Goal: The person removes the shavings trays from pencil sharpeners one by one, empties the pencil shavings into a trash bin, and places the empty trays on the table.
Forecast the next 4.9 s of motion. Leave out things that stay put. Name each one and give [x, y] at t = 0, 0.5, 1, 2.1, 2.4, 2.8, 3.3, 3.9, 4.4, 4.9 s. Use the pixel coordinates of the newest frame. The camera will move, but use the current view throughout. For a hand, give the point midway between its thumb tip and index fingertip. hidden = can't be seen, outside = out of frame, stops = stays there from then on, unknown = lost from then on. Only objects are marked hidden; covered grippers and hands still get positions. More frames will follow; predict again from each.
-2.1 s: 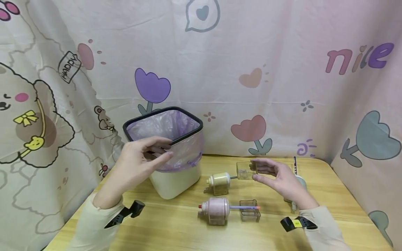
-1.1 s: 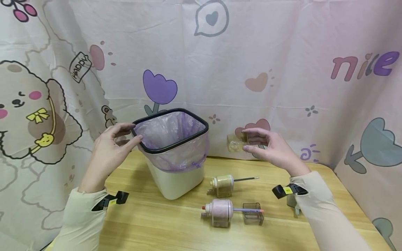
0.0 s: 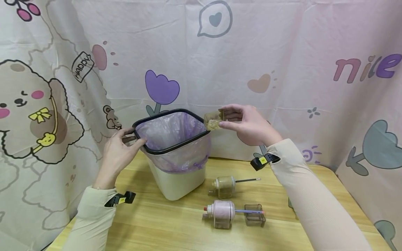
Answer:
clear yellow shavings tray: [214, 121] [204, 118] [191, 120] [186, 122] [186, 122] [184, 123] [182, 120] [182, 122] [184, 121] [192, 124]
right hand: [215, 116] [205, 114] [190, 116] [181, 121] [180, 123] [177, 124] [174, 121] [177, 126] [179, 124] [183, 125]

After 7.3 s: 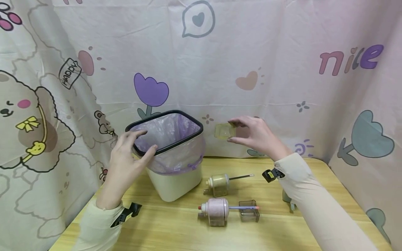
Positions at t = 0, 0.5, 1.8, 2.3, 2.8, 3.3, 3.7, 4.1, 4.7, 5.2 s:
clear yellow shavings tray: [225, 130] [233, 143] [243, 178] [243, 182] [245, 185] [245, 188] [245, 189] [246, 189] [246, 189] [250, 188]
left hand: [146, 139] [166, 144] [210, 168] [217, 171] [222, 173] [225, 174] [229, 175] [232, 176] [234, 176] [238, 177]
right hand: [225, 132] [233, 144] [243, 180] [244, 184] [246, 187] [245, 188] [246, 189] [246, 190] [247, 189] [252, 183]

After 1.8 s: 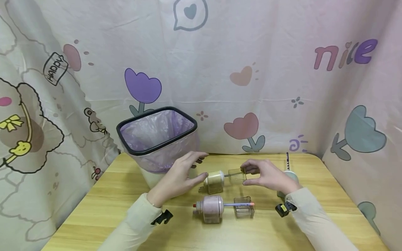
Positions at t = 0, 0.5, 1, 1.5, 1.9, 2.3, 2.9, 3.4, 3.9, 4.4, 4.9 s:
clear yellow shavings tray: [237, 176] [237, 180] [240, 184] [239, 186] [240, 187] [241, 187] [241, 187] [244, 186] stops
left hand: [204, 166] [211, 169] [216, 171] [220, 172] [223, 173] [226, 174] [229, 174] [233, 175] [241, 179] [256, 188] [269, 189]
right hand: [238, 177] [239, 181] [241, 184] [240, 185] [241, 186] [241, 187] [242, 186] [247, 180] [260, 167] [281, 164] [291, 170]

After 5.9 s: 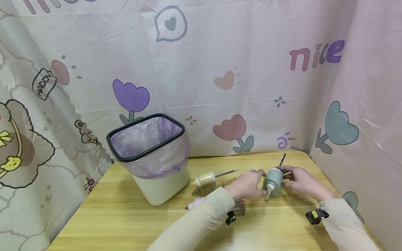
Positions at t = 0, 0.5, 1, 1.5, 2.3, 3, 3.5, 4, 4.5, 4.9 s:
green pencil sharpener with blue pencil: [273, 181] [271, 183] [270, 185] [268, 187] [269, 185] [257, 175] [244, 173] [229, 173] [225, 176] [227, 179]
left hand: [264, 187] [264, 186] [264, 185] [262, 189] [265, 186] [255, 176] [241, 173] [226, 173] [222, 177] [225, 179]
right hand: [277, 178] [274, 181] [273, 183] [273, 186] [274, 182] [268, 174] [259, 176] [250, 178] [239, 185] [236, 183]

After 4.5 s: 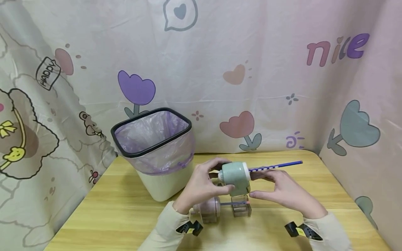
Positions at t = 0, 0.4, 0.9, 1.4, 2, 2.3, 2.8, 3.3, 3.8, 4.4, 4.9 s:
green pencil sharpener with blue pencil: [236, 178] [238, 181] [240, 182] [242, 183] stops
left hand: [230, 177] [234, 180] [236, 182] [237, 184] [238, 184] stops

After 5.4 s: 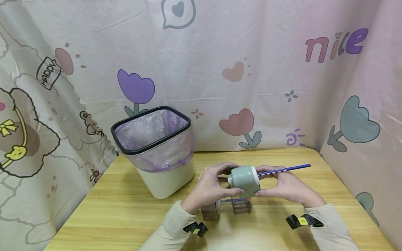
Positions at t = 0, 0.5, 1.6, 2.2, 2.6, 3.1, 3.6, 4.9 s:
green pencil sharpener with blue pencil: [245, 181] [246, 181] [252, 178] [257, 177] [256, 176] [258, 176] [259, 175] [265, 183]
clear gray-green shavings tray: hidden hidden [265, 184] [269, 183] [271, 181] [274, 180] [279, 177] [292, 172]
left hand: [240, 182] [240, 182] [247, 179] [251, 178] [251, 176] [253, 175] [254, 175] [261, 184]
right hand: [251, 184] [251, 184] [259, 181] [264, 179] [267, 178] [274, 178] [281, 176] [297, 172]

